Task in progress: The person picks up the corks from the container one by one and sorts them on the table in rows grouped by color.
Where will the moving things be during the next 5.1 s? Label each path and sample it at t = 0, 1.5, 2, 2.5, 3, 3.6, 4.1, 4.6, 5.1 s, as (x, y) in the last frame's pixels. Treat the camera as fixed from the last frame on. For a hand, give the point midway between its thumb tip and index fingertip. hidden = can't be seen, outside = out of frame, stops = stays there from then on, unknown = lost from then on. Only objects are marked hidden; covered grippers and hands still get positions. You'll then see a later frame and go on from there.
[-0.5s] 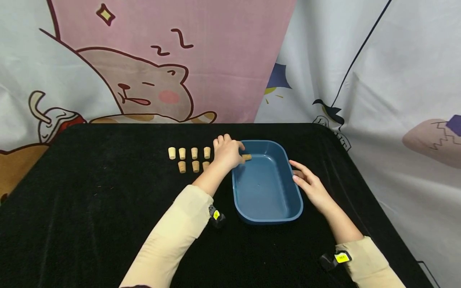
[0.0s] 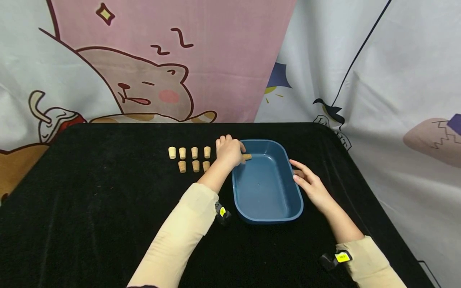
brown cork: (247, 157) (254, 151) (251, 141) (247, 132) (228, 140) (196, 150) (181, 153) (171, 161) (169, 167)
left hand: (251, 156) (256, 155) (256, 145) (250, 136) (230, 142) (199, 148) (184, 149) (174, 158) (173, 164)

